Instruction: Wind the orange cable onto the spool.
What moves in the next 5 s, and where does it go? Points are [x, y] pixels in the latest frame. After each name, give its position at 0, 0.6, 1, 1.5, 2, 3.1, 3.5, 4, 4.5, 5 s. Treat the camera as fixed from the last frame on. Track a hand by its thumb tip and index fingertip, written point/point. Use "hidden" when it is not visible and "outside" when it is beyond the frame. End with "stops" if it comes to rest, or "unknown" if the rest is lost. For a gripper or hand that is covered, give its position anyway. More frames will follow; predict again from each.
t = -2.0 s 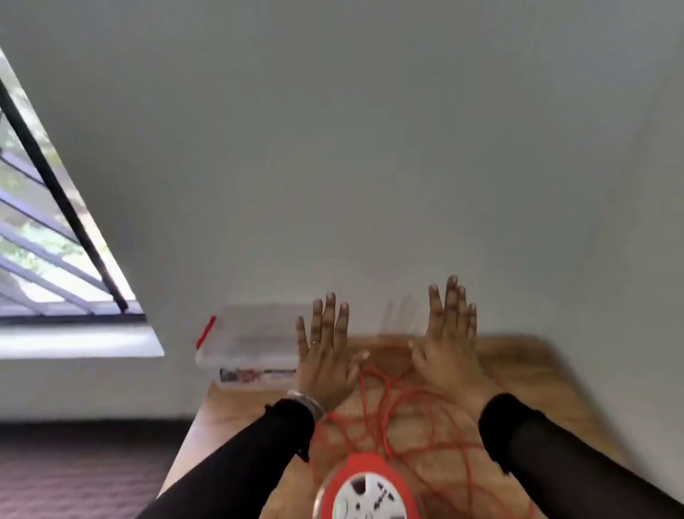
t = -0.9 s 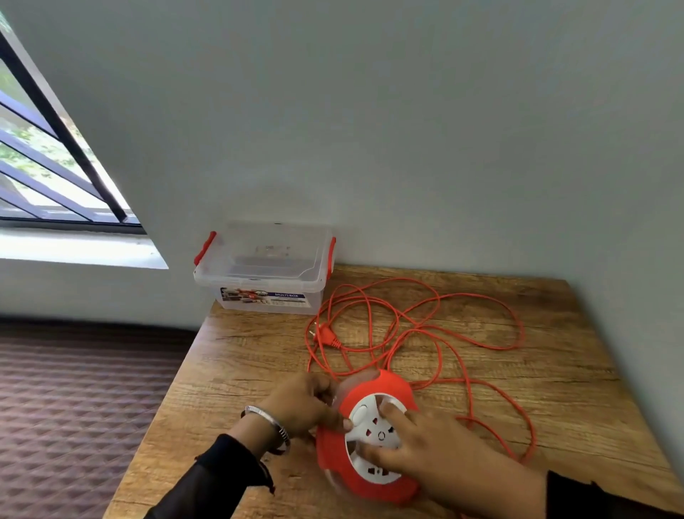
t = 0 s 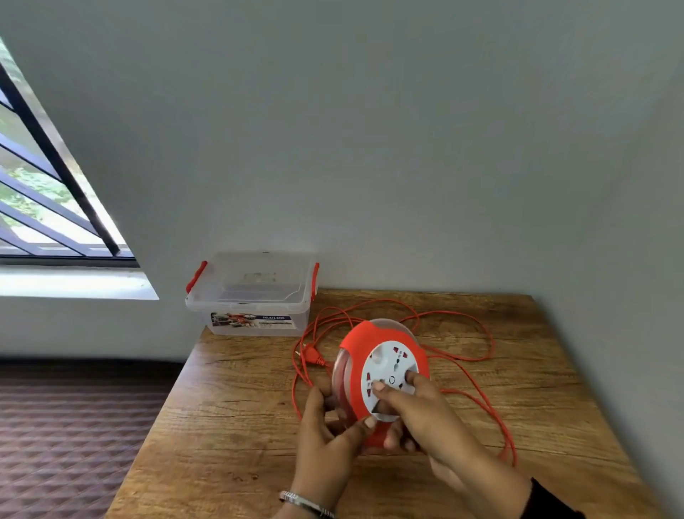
orange and white cable spool: [382, 380] [447, 441] [532, 481] [536, 431] [519, 420] [549, 365] [556, 349] [535, 362] [522, 364] [495, 385]
orange cable with plug: [358, 319] [376, 360] [383, 362] [364, 359] [350, 378] [391, 378] [408, 367] [406, 371] [405, 375] [383, 334]
left hand: [378, 426]/[347, 397] [389, 480]/[403, 465] [452, 438]/[457, 393] [384, 428]/[388, 396] [309, 315]/[279, 286] [525, 429]/[518, 435] [538, 384]/[510, 351] [511, 384]/[491, 356] [499, 387]/[486, 364] [470, 375]/[465, 357]
right hand: [374, 383]/[389, 371] [438, 465]/[446, 411] [532, 499]/[507, 427] [547, 434]/[501, 398] [512, 420]/[481, 391] [543, 380]/[513, 340] [536, 368]/[528, 321] [515, 364]/[530, 337] [513, 374]/[504, 378] [507, 407]/[475, 365]

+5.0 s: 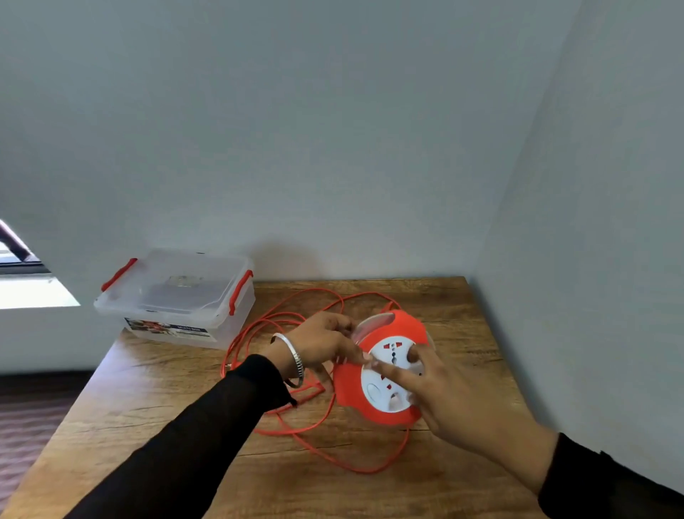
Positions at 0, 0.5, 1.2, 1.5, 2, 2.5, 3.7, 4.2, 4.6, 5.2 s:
orange and white cable spool: [386, 370] [420, 381] [446, 368] [442, 364] [427, 384] [446, 383] [420, 373] [428, 367] [453, 356] [443, 360]
orange cable with plug: [280, 326] [297, 354] [314, 359] [311, 353] [311, 321] [314, 338] [329, 332] [329, 337] [335, 347] [345, 355]
left hand: [370, 361]/[371, 344] [401, 392]/[396, 369] [435, 409]/[417, 383] [426, 387]/[412, 370] [415, 370]/[417, 357] [428, 383]/[430, 358] [394, 367]/[396, 353] [408, 364]/[408, 344] [441, 384]/[417, 354] [452, 407]/[419, 376]
right hand: [409, 391]/[370, 352] [426, 409]/[397, 367] [442, 361]/[438, 371] [445, 381]/[437, 380] [451, 412]/[417, 365] [436, 407]/[441, 352] [443, 400]/[412, 393] [441, 392]/[407, 355] [440, 365]/[456, 327] [448, 345]/[440, 364]

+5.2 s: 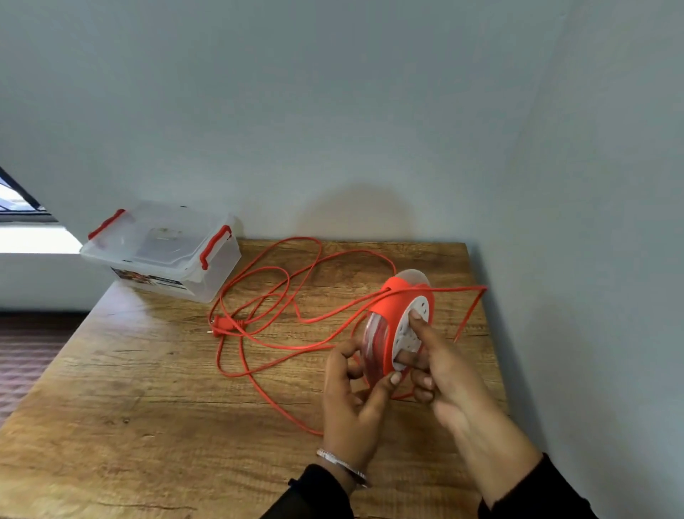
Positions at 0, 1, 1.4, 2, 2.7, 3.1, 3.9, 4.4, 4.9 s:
orange and white cable spool: [400, 330] [367, 351] [392, 341] [439, 325] [448, 329] [442, 327] [424, 315] [414, 314] [384, 332]
orange cable with plug: [294, 316] [293, 274] [288, 291] [299, 313] [299, 312] [265, 302] [293, 311] [290, 316] [285, 307]
left hand: [400, 379]/[369, 344] [345, 323]/[358, 314] [362, 339]/[362, 319] [396, 329]/[373, 334] [261, 265]/[262, 261] [344, 282]/[338, 288] [410, 346]/[395, 325] [399, 364]/[388, 338] [363, 337]/[354, 316]
right hand: [409, 314]/[401, 334] [384, 377]/[351, 329] [390, 361]/[374, 310] [421, 339]/[428, 288] [437, 339]/[436, 292] [432, 342]/[428, 293] [403, 328]/[431, 292] [413, 323]/[411, 334] [397, 350]/[392, 314]

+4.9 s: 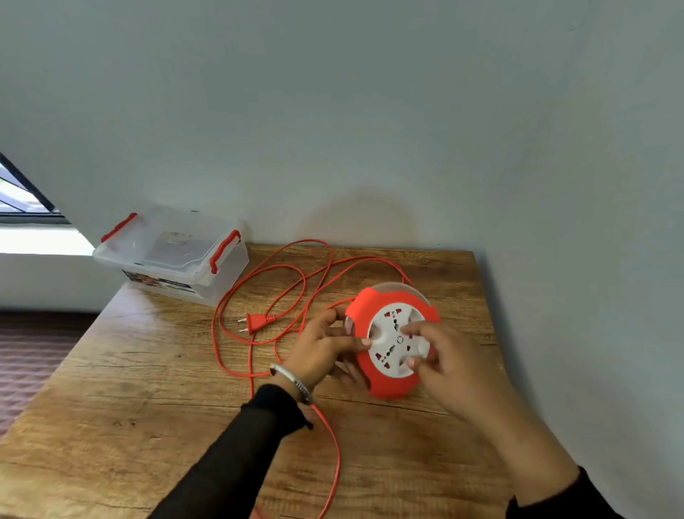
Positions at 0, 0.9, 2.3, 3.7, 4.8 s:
orange and white cable spool: [392, 339] [418, 359] [375, 344] [387, 328] [396, 358]
orange cable with plug: [294, 312] [301, 312] [295, 287] [297, 310] [315, 293]
left hand: [371, 344]/[361, 323] [385, 354]/[387, 331] [346, 333]/[353, 312] [372, 365]/[360, 355] [374, 355]/[374, 327]
right hand: [405, 358]/[400, 322] [400, 372]/[402, 324] [376, 375]/[364, 323] [390, 344]/[379, 342] [379, 372]/[401, 327]

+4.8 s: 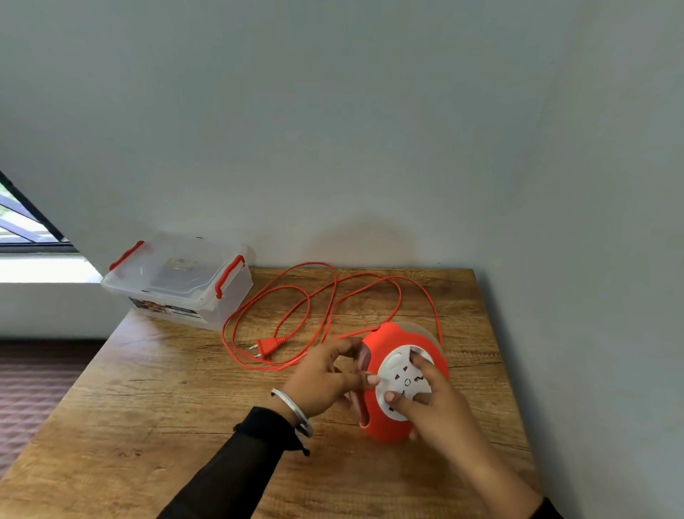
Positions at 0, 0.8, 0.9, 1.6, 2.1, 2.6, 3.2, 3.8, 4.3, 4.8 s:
orange and white cable spool: [401, 380] [423, 363] [420, 362] [367, 373] [349, 407] [362, 385] [426, 354] [388, 347] [359, 381] [409, 365]
orange cable with plug: [318, 316] [322, 327] [324, 329] [319, 301] [320, 303] [321, 298] [314, 331] [311, 329] [298, 295] [306, 306]
left hand: [378, 377]/[378, 348] [409, 409]/[387, 371] [405, 419]/[387, 387] [348, 350]/[351, 341] [347, 364]/[353, 362] [352, 354]/[357, 342] [405, 387]/[387, 343] [362, 363]/[354, 340] [353, 353]/[357, 338] [383, 370]/[378, 337]
right hand: [385, 395]/[405, 347] [431, 356]/[423, 369] [435, 358]/[427, 372] [384, 404]/[356, 362] [374, 430]/[335, 419] [379, 406]/[346, 377] [412, 353]/[437, 335] [404, 367]/[407, 361] [357, 411]/[352, 350] [383, 381]/[409, 337]

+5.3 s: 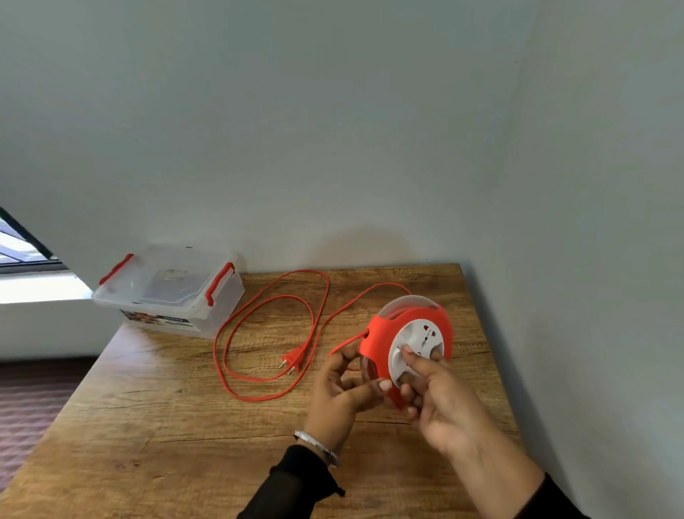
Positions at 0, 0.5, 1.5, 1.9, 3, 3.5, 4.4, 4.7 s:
orange and white cable spool: [408, 347] [395, 339] [363, 384] [396, 366] [416, 359] [393, 335] [365, 392] [351, 413]
orange cable with plug: [305, 332] [299, 330] [287, 303] [291, 324] [291, 342] [276, 339] [269, 339] [262, 337]
left hand: [391, 389]/[372, 353] [375, 371]/[365, 353] [348, 359]/[355, 345] [372, 364]/[370, 332] [354, 390]/[338, 341] [362, 429]/[371, 423] [346, 353]/[354, 365] [343, 378]/[349, 366]
right hand: [399, 348]/[411, 340] [396, 350]/[379, 350] [363, 417]/[346, 389] [396, 385]/[380, 342] [410, 375]/[416, 332] [382, 339]/[399, 307] [383, 424]/[355, 389] [372, 444]/[323, 404]

